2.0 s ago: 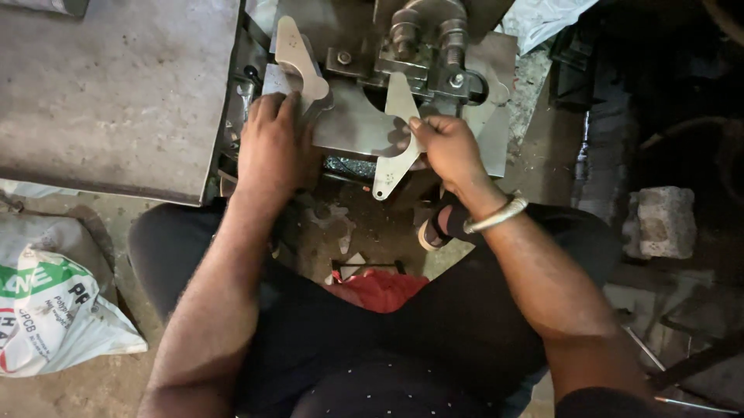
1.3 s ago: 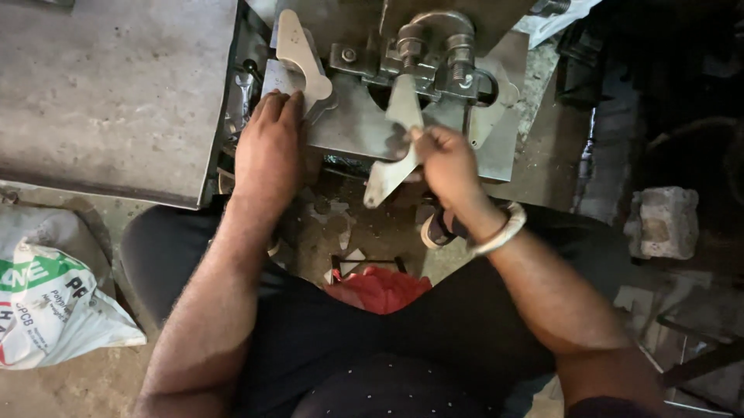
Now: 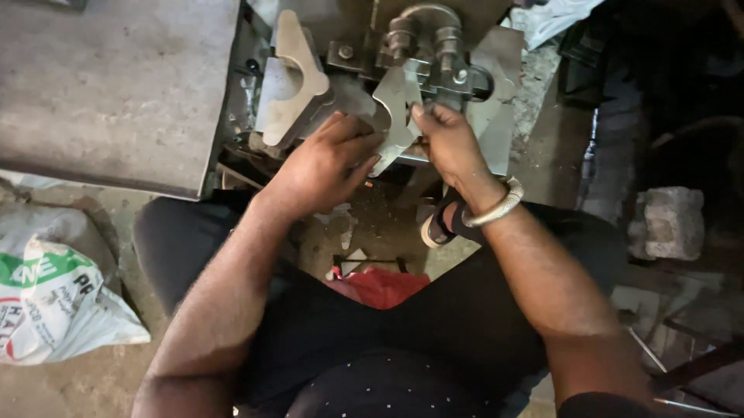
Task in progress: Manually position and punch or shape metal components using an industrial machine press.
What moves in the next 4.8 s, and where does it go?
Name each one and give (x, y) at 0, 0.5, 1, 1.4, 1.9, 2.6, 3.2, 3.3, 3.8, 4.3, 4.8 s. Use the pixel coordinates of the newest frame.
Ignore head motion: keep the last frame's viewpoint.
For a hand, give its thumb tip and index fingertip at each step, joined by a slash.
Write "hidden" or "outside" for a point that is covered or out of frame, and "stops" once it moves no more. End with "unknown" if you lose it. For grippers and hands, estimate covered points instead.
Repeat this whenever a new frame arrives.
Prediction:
flat notched metal plate: (412, 123) (522, 110) (506, 87) (506, 87) (506, 87) (506, 87) hidden hidden hidden hidden hidden
flat notched metal plate: (396, 114) (430, 111) (427, 110) (413, 103) (413, 113) (416, 114) (510, 90) (506, 87) (505, 76) stops
flat notched metal plate: (308, 74) (308, 74) (308, 74) (308, 74) (308, 74) (385, 102) (420, 105) (421, 107) (423, 110) (406, 134) (405, 106)
left hand: (373, 161)/(384, 132) (420, 160)/(426, 129) (415, 161)/(422, 130) (409, 163)/(410, 134) (303, 109)/(288, 82) (362, 142)/(365, 108) (412, 153)/(414, 122) (409, 154)/(410, 122) (412, 156)/(417, 126) (351, 121)/(346, 76) (295, 103)/(290, 74)
right hand: (420, 107)/(414, 116) (541, 94)/(535, 95) (523, 92)/(536, 75) (420, 154)/(412, 112) (420, 103)/(409, 112) (425, 98)/(418, 104) (524, 82)/(522, 79) (512, 74)/(519, 64) (456, 128)/(453, 108) (406, 143)/(403, 136) (412, 86)/(403, 99)

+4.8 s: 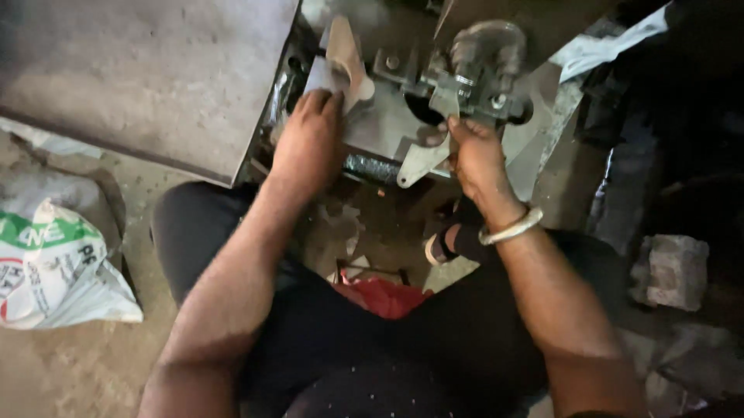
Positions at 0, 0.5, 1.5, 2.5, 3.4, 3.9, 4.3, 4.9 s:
flat notched metal plate: (443, 135) (447, 139) (543, 121) (543, 121) (543, 121) hidden hidden hidden
flat notched metal plate: (355, 74) (435, 127) (462, 135) (456, 159) (446, 138) (524, 160) (552, 139) (545, 118)
flat notched metal plate: hidden (364, 87) (364, 87) (364, 87) (363, 76) (456, 142) (463, 137) (461, 136)
left hand: (338, 118)/(338, 90) (402, 167)/(416, 136) (439, 180)/(450, 148) (448, 204)/(455, 173) (344, 120)/(348, 96) (426, 193)/(452, 165) (442, 192)/(456, 173) (441, 178)/(450, 147)
right hand: (452, 116)/(441, 127) (460, 127)/(454, 131) (541, 122)/(552, 115) (457, 204)/(465, 159) (454, 124)/(445, 133) (531, 160)/(529, 157) (566, 135)/(562, 134) (547, 122)/(558, 113)

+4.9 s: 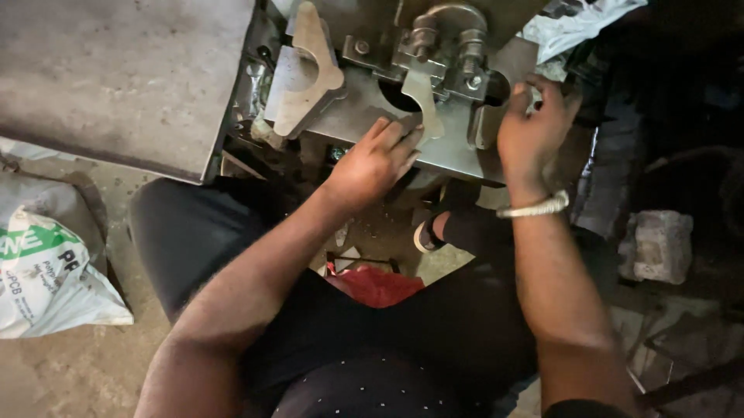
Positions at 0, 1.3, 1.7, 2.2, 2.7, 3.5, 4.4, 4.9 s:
flat notched metal plate: (427, 110) (413, 117) (418, 129) (515, 113) (504, 85) (504, 85) (504, 85) hidden
flat notched metal plate: (324, 67) (318, 57) (402, 111) (426, 106) (421, 111) (410, 135) (414, 124) (526, 120)
flat notched metal plate: hidden hidden (318, 70) (318, 70) (318, 70) (318, 70) (397, 108) (435, 114)
left hand: (412, 156)/(417, 123) (305, 104)/(307, 72) (381, 154)/(382, 128) (416, 154)/(417, 125) (409, 157)/(414, 125) (324, 108)/(311, 76) (373, 149)/(377, 123) (417, 163)/(424, 130)
right hand: (515, 90)/(525, 81) (423, 97)/(415, 107) (436, 109)/(429, 115) (531, 104)/(527, 104) (510, 89)/(526, 80) (411, 128)/(402, 133) (429, 111)/(421, 116) (543, 104)/(537, 105)

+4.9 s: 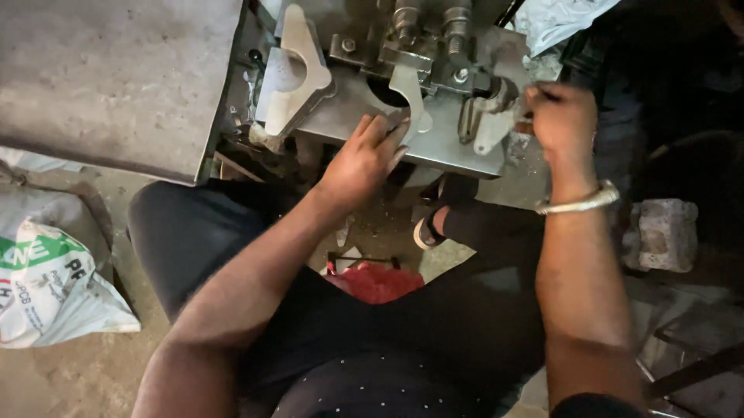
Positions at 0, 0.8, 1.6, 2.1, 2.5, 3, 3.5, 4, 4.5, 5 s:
flat notched metal plate: (511, 107) (489, 77) (489, 77) (489, 77) (489, 77) hidden hidden hidden hidden hidden
flat notched metal plate: (415, 104) (400, 110) (404, 122) (401, 111) (403, 119) (506, 92) (494, 79) stops
flat notched metal plate: (312, 67) (312, 67) (312, 67) (300, 61) (379, 109) (412, 103) (414, 103) (408, 109) (391, 127) (395, 118)
left hand: (402, 156)/(407, 122) (392, 157)/(395, 125) (301, 107)/(277, 82) (287, 121)/(289, 86) (359, 148)/(364, 123) (396, 153)/(403, 122) (397, 154)/(405, 121) (392, 155)/(396, 125) (307, 111)/(295, 77) (292, 113)/(289, 83)
right hand: (530, 90)/(524, 91) (432, 125)/(498, 85) (414, 111)/(405, 123) (410, 97)/(400, 113) (421, 104)/(415, 114) (523, 86)/(518, 86) (503, 92)/(522, 83) (429, 138)/(471, 96) (403, 123)/(399, 133) (411, 104)/(402, 114)

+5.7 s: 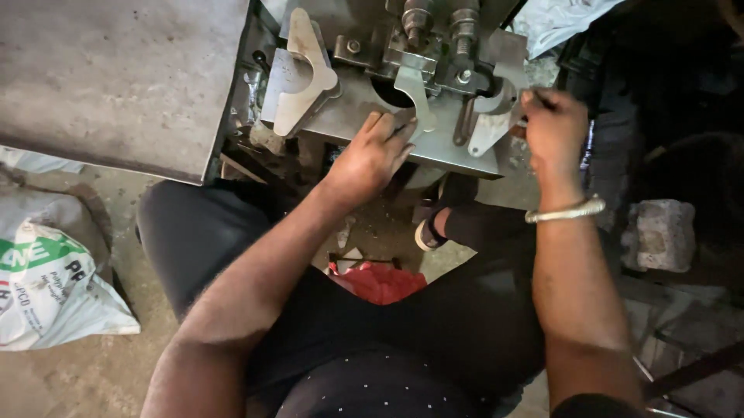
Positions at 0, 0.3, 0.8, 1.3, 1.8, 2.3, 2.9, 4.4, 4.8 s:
flat notched metal plate: (507, 104) (494, 78) (494, 78) (494, 78) (494, 78) (494, 78) hidden hidden hidden
flat notched metal plate: (420, 104) (412, 106) (402, 102) (404, 121) (402, 117) (467, 120) (495, 80) stops
flat notched metal plate: (320, 70) (320, 70) (320, 70) (320, 70) (306, 67) (405, 104) (414, 110) (399, 117) (417, 132)
flat notched metal plate: hidden hidden hidden hidden hidden (311, 73) (311, 73) (309, 70) (394, 105)
left hand: (410, 149)/(413, 122) (398, 156)/(402, 123) (398, 157)/(400, 121) (302, 111)/(285, 82) (299, 107)/(299, 77) (392, 151)/(400, 125) (402, 155)/(407, 122) (300, 112)/(300, 82) (377, 153)/(389, 125)
right hand: (524, 95)/(523, 93) (499, 77)/(506, 70) (413, 156)/(408, 113) (410, 110)/(401, 116) (410, 102)/(403, 109) (473, 119)/(469, 118) (508, 79)/(524, 72) (405, 101)/(397, 110) (431, 123)/(428, 122)

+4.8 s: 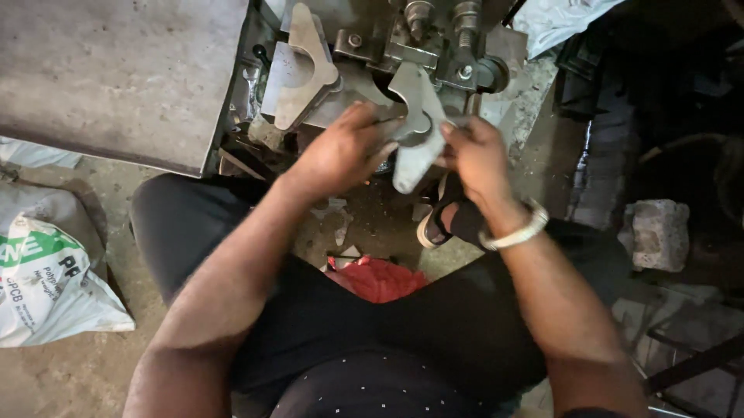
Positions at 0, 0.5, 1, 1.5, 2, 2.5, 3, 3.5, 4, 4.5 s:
flat notched metal plate: (430, 130) (509, 83) (513, 75) (513, 75) (513, 75) (513, 75) hidden hidden hidden hidden
flat notched metal plate: (410, 102) (423, 102) (423, 100) (414, 138) (412, 111) (414, 103) (509, 114) (506, 84) (511, 80) (511, 80)
flat notched metal plate: (320, 64) (320, 64) (320, 64) (320, 64) (320, 64) (318, 55) (422, 103) (427, 104) (465, 106) (451, 132)
left hand: (390, 151)/(404, 122) (406, 149)/(415, 114) (408, 151)/(418, 117) (367, 134)/(364, 82) (308, 101)/(304, 74) (312, 109)/(312, 73) (404, 151)/(409, 129) (411, 152)/(418, 123) (408, 151)/(424, 130) (393, 131)/(380, 83)
right hand: (446, 122)/(442, 120) (525, 70)/(530, 63) (444, 131)/(445, 103) (414, 144)/(410, 129) (417, 87)/(409, 98) (421, 90)/(413, 95) (515, 114)/(509, 116) (520, 66)/(530, 64) (472, 128)/(475, 102) (430, 158)/(428, 140)

